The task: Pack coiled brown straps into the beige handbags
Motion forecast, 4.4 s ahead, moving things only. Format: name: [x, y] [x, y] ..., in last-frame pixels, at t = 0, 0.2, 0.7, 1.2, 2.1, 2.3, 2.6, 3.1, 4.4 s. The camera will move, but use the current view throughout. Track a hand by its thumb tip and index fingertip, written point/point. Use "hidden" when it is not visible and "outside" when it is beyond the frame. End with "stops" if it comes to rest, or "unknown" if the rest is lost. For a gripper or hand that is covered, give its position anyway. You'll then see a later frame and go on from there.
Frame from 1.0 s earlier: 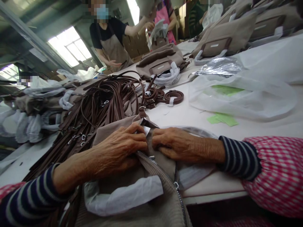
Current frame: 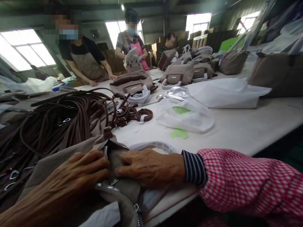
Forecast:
beige corduroy handbag with wrapped handles: [90, 195] [84, 198] [82, 207] [87, 204] [89, 213] [96, 207] [96, 203] [89, 208] [86, 212]
small green tag: [178, 133] [178, 133] [178, 133] [181, 131] [111, 168] hidden hidden hidden hidden
left hand: [102, 180]/[109, 179] [97, 182]/[110, 179] [98, 183]/[108, 182] [96, 185]/[108, 177] [99, 179]/[105, 177] [104, 177]/[108, 175] [102, 177]/[106, 175] [97, 177]/[107, 173] [99, 179]/[107, 176]
right hand: [128, 179]/[125, 179] [166, 143]/[168, 147] [188, 134]/[190, 137] [191, 134]/[194, 138] [111, 170]/[114, 174] [109, 166]/[109, 173] [109, 168]/[105, 175] [110, 166]/[112, 167] [117, 181]/[117, 179]

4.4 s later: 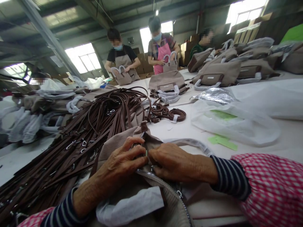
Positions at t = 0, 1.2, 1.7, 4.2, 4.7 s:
beige corduroy handbag with wrapped handles: [135, 186] [135, 176] [137, 174] [135, 163] [132, 171]
left hand: [144, 162]/[149, 162] [140, 142]/[142, 144] [146, 143]/[148, 147] [145, 142]/[143, 142] [145, 142]/[144, 145]
right hand: [156, 169]/[156, 168] [155, 147]/[148, 144] [156, 146]/[149, 144] [280, 135]/[276, 137] [238, 118]/[241, 122]

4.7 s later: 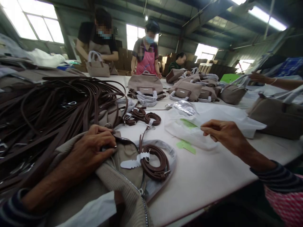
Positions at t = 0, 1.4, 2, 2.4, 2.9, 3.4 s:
beige corduroy handbag with wrapped handles: [90, 186] [96, 201] [91, 205] [87, 206] [93, 200] [90, 200]
coiled brown strap with white tie: [154, 161] [152, 169] [135, 170] stops
left hand: [115, 147]/[113, 150] [116, 143]/[111, 151] [113, 141]/[112, 151] [112, 141]/[111, 152] [110, 145]/[117, 148] [109, 146]/[111, 150]
right hand: [198, 128]/[200, 131] [146, 125]/[145, 128] [133, 150]/[132, 153] [131, 149]/[132, 153] [123, 151]/[121, 157] [122, 152]/[119, 155]

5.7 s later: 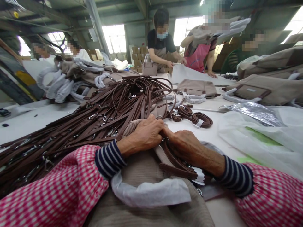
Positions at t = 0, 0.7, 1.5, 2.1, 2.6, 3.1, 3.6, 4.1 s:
coiled brown strap with white tie: [182, 164] [183, 165] [192, 167] stops
right hand: [170, 142]/[164, 132] [169, 143]/[164, 140] [184, 139]/[183, 144] [172, 122]/[173, 119] [170, 122]/[170, 127] [168, 124]/[169, 133] [165, 125]/[169, 135] [166, 127]/[169, 132]

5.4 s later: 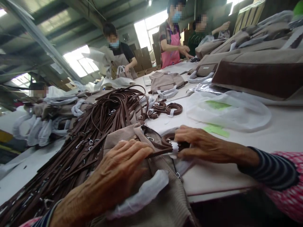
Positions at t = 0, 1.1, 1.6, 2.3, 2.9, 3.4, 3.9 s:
beige corduroy handbag with wrapped handles: [142, 177] hidden [127, 171] [127, 173] [137, 158] [130, 155] hidden
coiled brown strap with white tie: [173, 143] [148, 136] hidden hidden hidden hidden hidden
right hand: [176, 153]/[179, 153] [157, 146]/[157, 144] [152, 157]/[157, 162] [148, 158]/[147, 158] [161, 143]/[167, 149] unknown

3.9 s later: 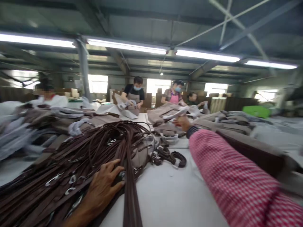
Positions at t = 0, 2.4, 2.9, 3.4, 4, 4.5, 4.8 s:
beige corduroy handbag with wrapped handles: hidden hidden hidden [108, 226] outside outside outside

